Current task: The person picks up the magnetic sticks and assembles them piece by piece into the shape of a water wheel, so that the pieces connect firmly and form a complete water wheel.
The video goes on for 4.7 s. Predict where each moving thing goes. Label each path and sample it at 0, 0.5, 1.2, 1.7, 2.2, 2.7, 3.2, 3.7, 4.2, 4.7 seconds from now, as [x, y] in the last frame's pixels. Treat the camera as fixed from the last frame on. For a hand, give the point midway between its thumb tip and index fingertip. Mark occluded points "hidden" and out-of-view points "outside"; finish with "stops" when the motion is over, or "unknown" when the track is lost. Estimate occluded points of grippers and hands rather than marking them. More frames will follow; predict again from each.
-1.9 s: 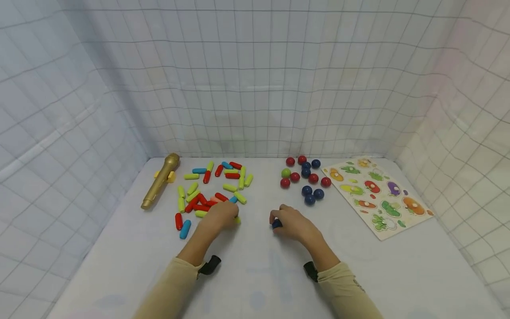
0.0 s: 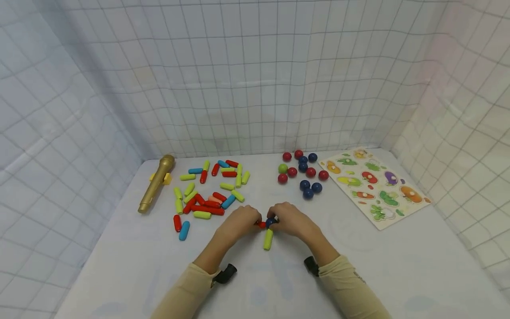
lime green magnetic stick: [268, 239] [275, 240] [281, 236] [281, 237] [284, 238] hidden hidden hidden hidden hidden
red magnetic stick: [261, 224] [259, 234] [264, 236] [263, 240] [267, 242] [274, 239] [275, 240] [283, 237] hidden hidden
red magnetic stick: hidden [220, 209] [223, 207] [254, 223] [259, 227] [257, 234] [258, 236] [263, 238] [267, 239] [268, 239]
lime green magnetic stick: [202, 214] [202, 214] [202, 214] [202, 214] [202, 214] [201, 217] [247, 219] [258, 225] [256, 232] [256, 232]
left hand: [252, 228] [214, 212] [215, 209] [247, 224] [249, 227] [195, 216] [240, 220] [250, 228] [227, 202] [229, 204]

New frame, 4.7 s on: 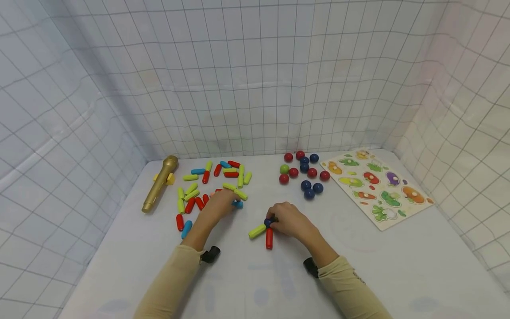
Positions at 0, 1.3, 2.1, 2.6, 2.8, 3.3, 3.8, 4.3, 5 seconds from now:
lime green magnetic stick: hidden hidden [269, 208] [264, 211] [262, 211] [259, 211] [256, 213] [257, 210] [265, 212]
red magnetic stick: [269, 238] [271, 237] [278, 237] [282, 237] hidden hidden hidden [274, 233] [269, 240]
lime green magnetic stick: [257, 231] [258, 233] [264, 239] [268, 240] [269, 239] [270, 237] [266, 240] [261, 240] [255, 241]
light blue magnetic stick: [237, 204] [258, 222] [254, 230] [256, 235] [256, 236] [257, 235] [253, 239] hidden hidden
light blue magnetic stick: [186, 229] [186, 229] [186, 235] [200, 224] [225, 216] [254, 219] hidden hidden hidden
left hand: [231, 204] [249, 224] [190, 222] [195, 225] [220, 220] [247, 223] [253, 223] [258, 226] [257, 227]
right hand: [261, 223] [260, 222] [258, 225] [257, 225] [258, 224] [257, 224] [255, 224] [293, 198] [300, 203]

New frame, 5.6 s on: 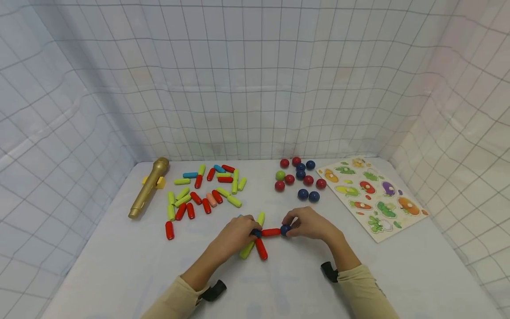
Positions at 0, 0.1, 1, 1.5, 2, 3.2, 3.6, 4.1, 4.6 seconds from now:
lime green magnetic stick: [261, 220] [261, 220] [270, 224] [271, 225] [272, 227] [273, 231] [272, 233] [267, 242] [265, 244]
red magnetic stick: [271, 232] [271, 233] [270, 240] [269, 242] [267, 243] [264, 245] [261, 247] [251, 249] [247, 251]
red magnetic stick: [261, 249] [260, 249] [254, 248] [252, 247] [249, 246] [241, 246] [240, 246] hidden hidden
light blue magnetic stick: hidden [241, 215] [254, 213] [256, 214] [260, 215] [265, 218] [265, 219] [270, 227] [269, 232]
dark blue magnetic ball: [285, 230] [285, 232] [285, 249] [282, 252] [278, 257] [270, 261] [267, 264] [246, 266] [241, 266]
dark blue magnetic ball: [314, 197] [314, 197] [313, 198] [284, 217] [286, 223] [288, 232] [287, 235] [281, 252] [277, 256]
dark blue magnetic ball: [303, 194] [303, 194] [303, 194] [303, 194] [303, 194] [293, 201] [277, 207] [281, 221] [283, 230]
right hand: [277, 231] [277, 232] [300, 201] [275, 218] [276, 224] [282, 200] [267, 207] [271, 221] [271, 205]

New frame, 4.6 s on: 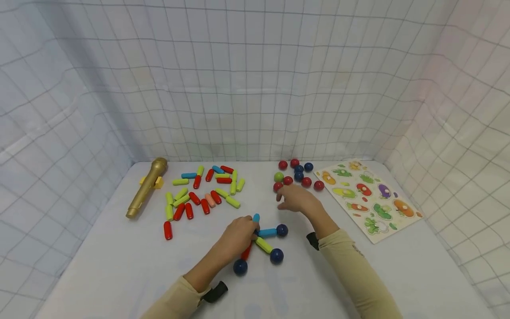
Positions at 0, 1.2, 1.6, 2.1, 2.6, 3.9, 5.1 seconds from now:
lime green magnetic stick: [264, 245] [257, 252] [253, 254] [248, 252] [248, 253] [248, 255] hidden
red magnetic stick: hidden [234, 224] [236, 223] hidden hidden hidden [255, 221]
lime green magnetic stick: hidden [250, 218] [252, 220] [257, 222] [257, 223] [258, 221] [266, 234]
light blue magnetic stick: [256, 219] [264, 225] [265, 229] [266, 233] [266, 234] [266, 234] [263, 246]
light blue magnetic stick: [268, 232] [266, 242] [264, 246] [261, 249] [261, 249] [261, 250] [249, 256]
dark blue magnetic ball: [241, 267] hidden hidden hidden hidden [216, 240] [224, 223]
dark blue magnetic ball: [277, 256] [261, 268] [255, 272] [244, 270] [244, 271] [244, 271] hidden
dark blue magnetic ball: [282, 230] [280, 249] [278, 255] [271, 262] [271, 262] [272, 263] [247, 272]
red magnetic ball: [277, 187] [275, 211] [276, 222] [281, 231] [280, 232] [281, 231] [277, 255]
red magnetic ball: [288, 181] [288, 181] [288, 181] [287, 181] [287, 181] [262, 210] [279, 232]
right hand: [270, 206] [266, 212] [266, 222] [269, 193] [277, 183] [253, 210] [266, 173]

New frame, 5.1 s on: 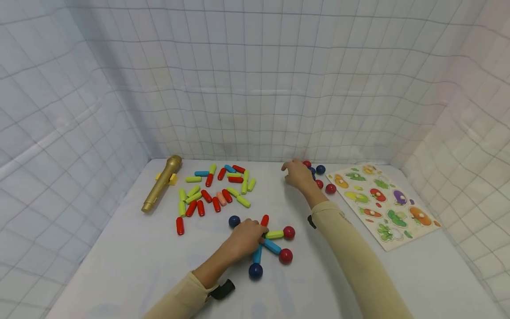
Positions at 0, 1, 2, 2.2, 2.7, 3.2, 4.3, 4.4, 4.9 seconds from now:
dark blue magnetic ball: hidden hidden [262, 236] [261, 237] [273, 235] [273, 236] [274, 236] [274, 236] [280, 229]
lime green magnetic stick: hidden hidden [249, 246] [249, 246] [269, 250] [270, 251] [272, 251] [271, 251] [272, 241]
red magnetic stick: hidden [242, 226] [250, 229] [249, 230] [259, 235] [259, 238] [259, 238] [259, 237] [268, 224]
red magnetic stick: [265, 222] [265, 221] [267, 219] [267, 219] [270, 220] [268, 222] [264, 223] [264, 223] [278, 213]
light blue magnetic stick: [257, 255] [259, 255] [260, 252] [260, 254] [283, 251] [284, 250] [285, 252] [285, 253] [285, 248]
dark blue magnetic ball: [234, 222] [235, 221] [237, 221] [236, 223] [244, 236] [243, 239] [244, 240] [244, 240] [255, 220]
dark blue magnetic ball: hidden hidden [236, 256] [235, 257] [263, 266] [267, 269] [267, 269] [267, 269] [261, 253]
dark blue magnetic ball: [255, 271] [257, 271] [258, 270] [259, 272] [291, 265] [294, 263] [295, 263] [294, 264] [287, 263]
red magnetic ball: [288, 233] [289, 232] [294, 232] [295, 232] [296, 216] [293, 215] [293, 214] [292, 214] [309, 219]
lime green magnetic ball: hidden [270, 206] [271, 211] [270, 212] [266, 210] [264, 210] [258, 214] [257, 213] [277, 204]
lime green magnetic stick: [244, 201] [244, 201] [246, 202] [246, 202] [248, 208] [254, 218] [251, 226] [250, 226] [266, 212]
red magnetic stick: [180, 226] [180, 226] [180, 226] [180, 226] [180, 226] [180, 226] [180, 226] [180, 226] [196, 224]
left hand: [257, 237] [258, 238] [239, 206] [239, 202] [242, 206] [248, 218] [245, 225] [242, 223] [178, 220]
right hand: [277, 174] [260, 205] [251, 236] [252, 238] [263, 236] [263, 236] [265, 236] [265, 236] [271, 230]

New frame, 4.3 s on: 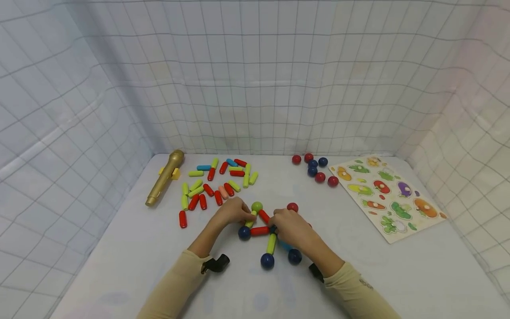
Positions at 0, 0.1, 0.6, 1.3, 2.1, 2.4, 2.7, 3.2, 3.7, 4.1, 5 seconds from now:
dark blue magnetic ball: [274, 229] [274, 230] [280, 222] [279, 223] [279, 223] [279, 224] [278, 225] [279, 225] [284, 223] [283, 226] [280, 229]
lime green magnetic stick: [272, 244] [271, 244] [273, 234] [266, 229] [266, 229] [266, 230] [265, 228] [266, 229] [271, 217] stops
red magnetic stick: [260, 231] [259, 230] [268, 218] [270, 213] [270, 213] [269, 214] [269, 215] [269, 214] [283, 206] [285, 206] hidden
red magnetic stick: [265, 216] [264, 216] [278, 207] hidden hidden hidden hidden hidden hidden hidden hidden
light blue magnetic stick: hidden hidden hidden [291, 240] [291, 241] [291, 240] [291, 240] [291, 241] [286, 240] [281, 241] [277, 244]
light blue magnetic stick: [285, 245] [285, 246] [285, 241] [275, 238] [275, 238] [275, 239] [275, 239] [275, 240] [272, 231] [270, 231] [267, 233]
dark blue magnetic ball: [245, 233] [244, 233] [255, 214] [261, 204] [261, 204] [260, 205] [260, 205] [260, 205] [282, 197] [286, 199] [288, 203]
dark blue magnetic ball: [267, 261] [267, 262] [261, 246] [252, 233] [251, 234] [251, 236] [250, 232] [250, 232] [258, 212] stops
dark blue magnetic ball: [295, 256] [294, 256] [287, 256] [269, 253] [269, 253] [270, 255] [269, 255] [269, 256] [259, 239] [255, 236] [251, 237]
red magnetic ball: hidden hidden hidden [300, 251] [301, 251] [301, 251] [300, 251] [301, 252] [285, 256] [278, 258] [271, 260]
red magnetic ball: [292, 207] [292, 208] [309, 213] hidden hidden hidden hidden hidden hidden [305, 252] [299, 258]
lime green magnetic ball: [257, 207] [257, 207] [276, 197] [288, 199] [288, 199] [287, 200] [287, 201] [287, 200] [308, 208] [312, 214] [314, 221]
lime green magnetic stick: [251, 220] [251, 220] [266, 206] [275, 202] [275, 202] [274, 203] [274, 203] [274, 202] [294, 202] [294, 204] hidden
red magnetic stick: [182, 219] [182, 219] [198, 217] [219, 215] [252, 218] [255, 220] [255, 219] [256, 217] [270, 205] [273, 205] [275, 207]
red magnetic stick: [203, 202] [203, 202] [203, 202] [203, 202] [203, 202] [203, 202] [203, 202] [218, 207] [234, 213] [247, 217] [256, 222]
left hand: [246, 219] [243, 217] [181, 214] [214, 212] [244, 214] [249, 216] [250, 214] [200, 199] [205, 199] [239, 215] [250, 221]
right hand: [265, 230] [265, 229] [271, 223] [271, 225] [271, 224] [270, 225] [270, 225] [270, 226] [273, 222] [272, 225] [270, 229]

